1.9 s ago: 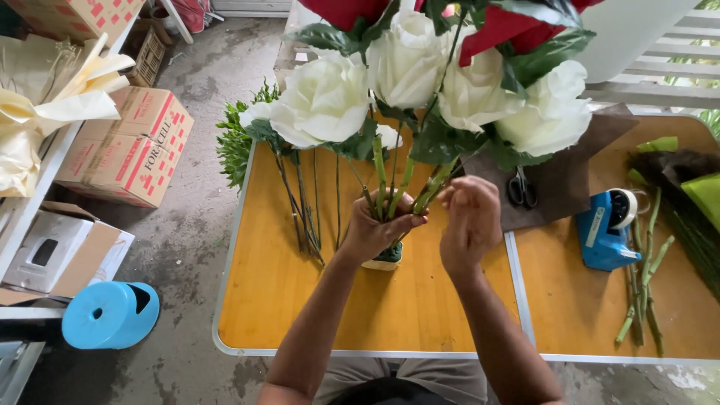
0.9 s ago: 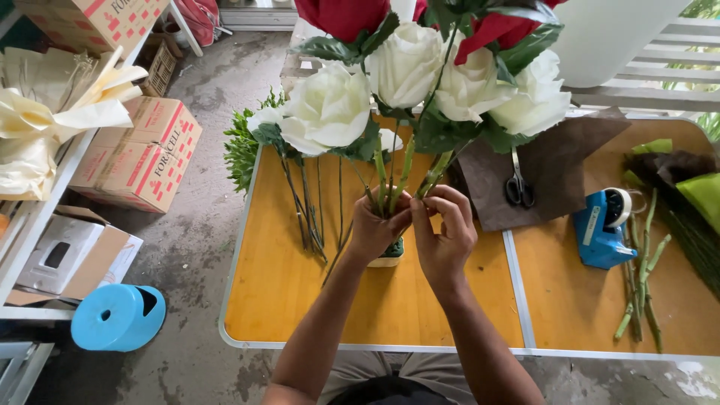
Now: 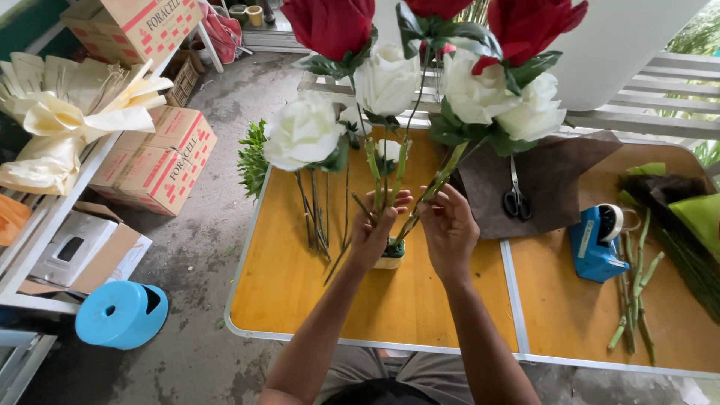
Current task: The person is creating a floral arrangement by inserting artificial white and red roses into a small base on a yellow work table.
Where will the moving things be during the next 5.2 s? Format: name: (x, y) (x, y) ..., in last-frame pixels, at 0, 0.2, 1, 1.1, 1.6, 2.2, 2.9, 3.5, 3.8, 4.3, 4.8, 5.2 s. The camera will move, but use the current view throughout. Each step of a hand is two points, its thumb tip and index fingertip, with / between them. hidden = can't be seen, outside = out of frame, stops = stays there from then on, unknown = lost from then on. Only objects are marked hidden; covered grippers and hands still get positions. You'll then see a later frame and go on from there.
bunch of red and white artificial roses: (407, 101) (412, 105) (418, 107) (419, 109) (413, 102) (415, 111) (423, 107) (420, 94) (411, 91) (431, 108) (437, 121) (463, 125)
small cream pot with green foam: (389, 255) (389, 255) (389, 255) (389, 255) (389, 255) (384, 255) (400, 251) (401, 261) (404, 259) stops
left hand: (399, 210)/(399, 192) (399, 208)/(405, 204) (391, 205)/(400, 194) (395, 208)/(399, 193) (384, 199)/(398, 185) (399, 206)/(400, 194) (416, 210)/(413, 198) (419, 204)/(414, 193) (414, 200)/(410, 190) (425, 214)/(419, 201) (424, 222)/(421, 210) (438, 227)/(435, 218)
right hand: (419, 206)/(439, 183) (421, 213)/(455, 190) (407, 225)/(413, 212) (405, 225)/(410, 212) (395, 233)/(400, 215) (382, 251)/(420, 219) (400, 261)/(404, 226) (401, 272)/(404, 235) (388, 272)/(423, 227) (425, 251)/(433, 228) (436, 243)/(440, 226) (441, 240)/(448, 224)

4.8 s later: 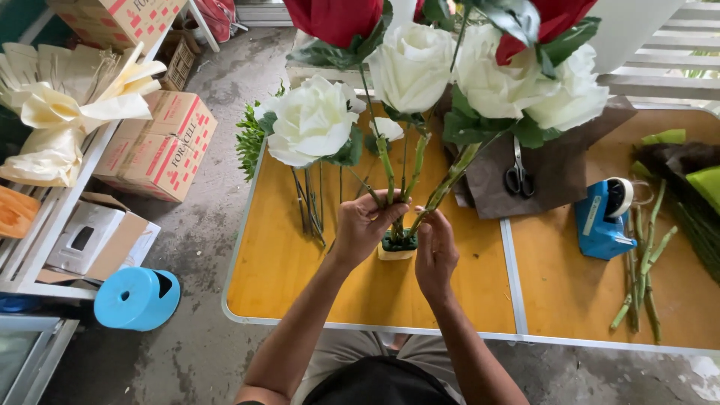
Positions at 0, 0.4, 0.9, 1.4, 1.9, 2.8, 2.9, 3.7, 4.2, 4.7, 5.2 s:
bunch of red and white artificial roses: (422, 96) (450, 98) (439, 102) (453, 107) (449, 109) (385, 104) (381, 93) (365, 96) stops
strip of clear tape: hidden hidden hidden hidden hidden hidden hidden hidden (632, 218) (629, 238) (632, 250)
left hand: (410, 206)/(407, 193) (423, 211)/(421, 201) (416, 211)/(414, 200) (415, 204)/(419, 190) (426, 203)/(424, 189) (412, 197)/(401, 183) (412, 187)/(398, 180) (406, 182)/(405, 177) (402, 183)/(395, 186) stops
right hand: (426, 226)/(430, 208) (431, 223)/(438, 206) (424, 221)/(431, 210) (408, 223)/(416, 214) (404, 232)/(413, 218) (380, 252)/(404, 204) (382, 250)/(403, 204) (627, 219)/(631, 219) (633, 222)/(638, 220) (641, 242)/(638, 250) (652, 251)/(649, 255)

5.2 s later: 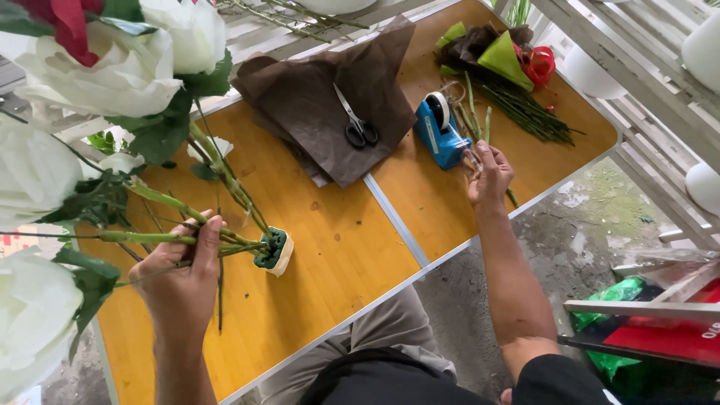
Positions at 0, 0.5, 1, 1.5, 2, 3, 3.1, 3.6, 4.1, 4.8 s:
bunch of red and white artificial roses: (92, 163) (88, 167) (78, 179) (96, 161) (105, 158) (109, 147) (100, 148) (128, 148) (125, 145) (114, 141)
strip of clear tape: (466, 149) (464, 163) (409, 191) (270, 229) (270, 204) (240, 213) (234, 217) (240, 248) hidden hidden
left hand: (215, 224)/(215, 227) (218, 225)/(217, 225) (218, 220)/(213, 215) (209, 225)/(214, 220) (218, 217)/(220, 209) (229, 211)/(227, 200) (220, 214)/(221, 205) (227, 218)/(229, 220) (228, 213)/(223, 218) (230, 213)/(224, 215)
right hand: (478, 143)/(478, 146) (461, 160)/(458, 144) (419, 180)/(433, 148) (284, 216)/(278, 169) (288, 208)/(294, 173) (266, 217)/(272, 182) (265, 221)/(272, 186) (246, 262)/(251, 247) (222, 264)/(234, 253) (209, 264)/(211, 261)

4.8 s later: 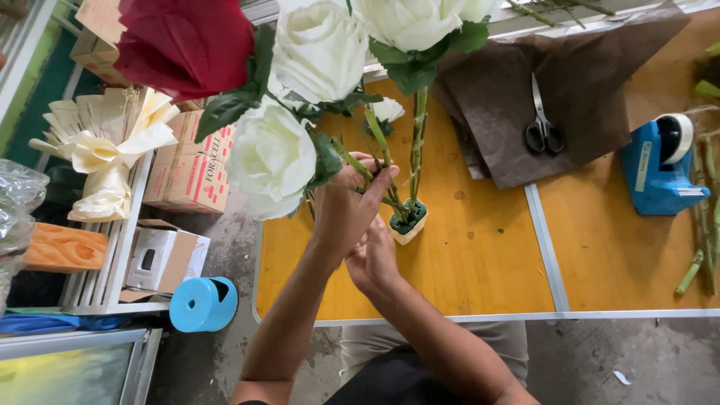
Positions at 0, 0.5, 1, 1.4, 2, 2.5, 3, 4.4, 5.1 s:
bunch of red and white artificial roses: (335, 81) (340, 86) (364, 77) (408, 64) (417, 61) (433, 58) (435, 51) (410, 76) (394, 69)
left hand: (395, 172)/(388, 172) (392, 171)/(393, 168) (401, 202)/(380, 161) (399, 198)/(392, 174) (385, 182)/(388, 174) (405, 196)/(399, 169) (392, 181)/(398, 176) stops
right hand: (356, 209)/(358, 206) (396, 184)/(402, 166) (397, 171)/(386, 160) (417, 166)/(408, 154) (404, 181)/(410, 173) (413, 181)/(413, 176) (401, 186)/(412, 178) (397, 190)/(414, 176) (421, 186)/(433, 165)

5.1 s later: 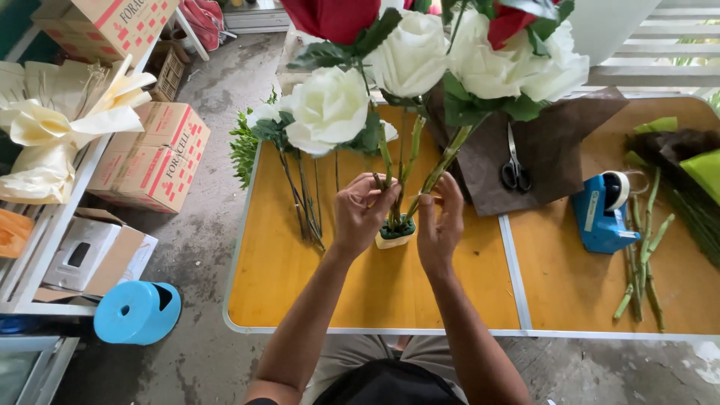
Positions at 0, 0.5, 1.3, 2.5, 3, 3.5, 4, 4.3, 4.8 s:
bunch of red and white artificial roses: (419, 90) (407, 74) (412, 68) (413, 74) (436, 65) (417, 57) (421, 53) stops
left hand: (401, 187)/(398, 184) (406, 174)/(403, 156) (429, 149)/(418, 132) (406, 141)/(405, 143) (394, 163)/(374, 152) (431, 138)/(401, 117) (431, 138)/(406, 113) (429, 142)/(410, 121) (399, 157)/(407, 139)
right hand: (425, 198)/(438, 180) (408, 194)/(411, 185) (405, 190)/(409, 176) (420, 149)/(432, 145) (404, 153)/(422, 137) (422, 154)/(432, 127) (438, 151)/(432, 139) (431, 151)/(458, 125) (421, 172)/(425, 149)

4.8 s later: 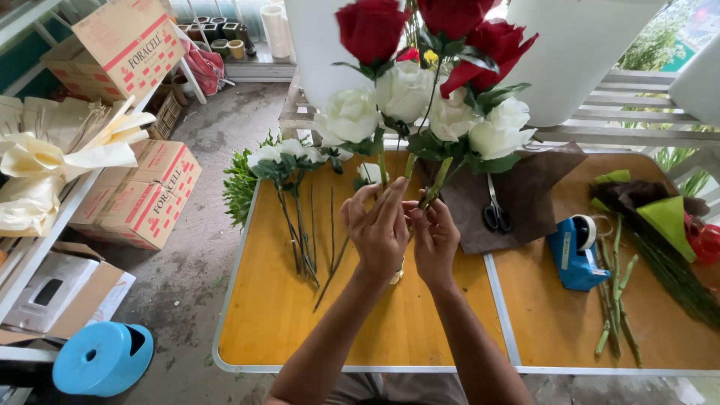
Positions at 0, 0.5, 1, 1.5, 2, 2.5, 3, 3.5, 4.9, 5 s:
bunch of red and white artificial roses: (422, 113) (419, 117) (422, 123) (409, 117) (389, 120) (417, 121) (407, 120) (421, 117) (385, 130) (393, 136)
left hand: (400, 197)/(408, 182) (402, 205)/(381, 178) (421, 212)/(415, 204) (420, 207)/(414, 197) (412, 192)/(405, 179) (419, 190)/(414, 191) (419, 190)/(411, 180) (408, 198)/(402, 177) (416, 189)/(408, 191) (421, 193)/(414, 190)
right hand: (418, 211)/(421, 191) (422, 214)/(419, 205) (412, 225)/(417, 213) (408, 232)/(411, 223) (402, 232)/(404, 219) (432, 181)/(444, 176) (421, 180)/(436, 175) (408, 179)/(418, 181) (493, 258)/(495, 252) (552, 262)/(555, 257)

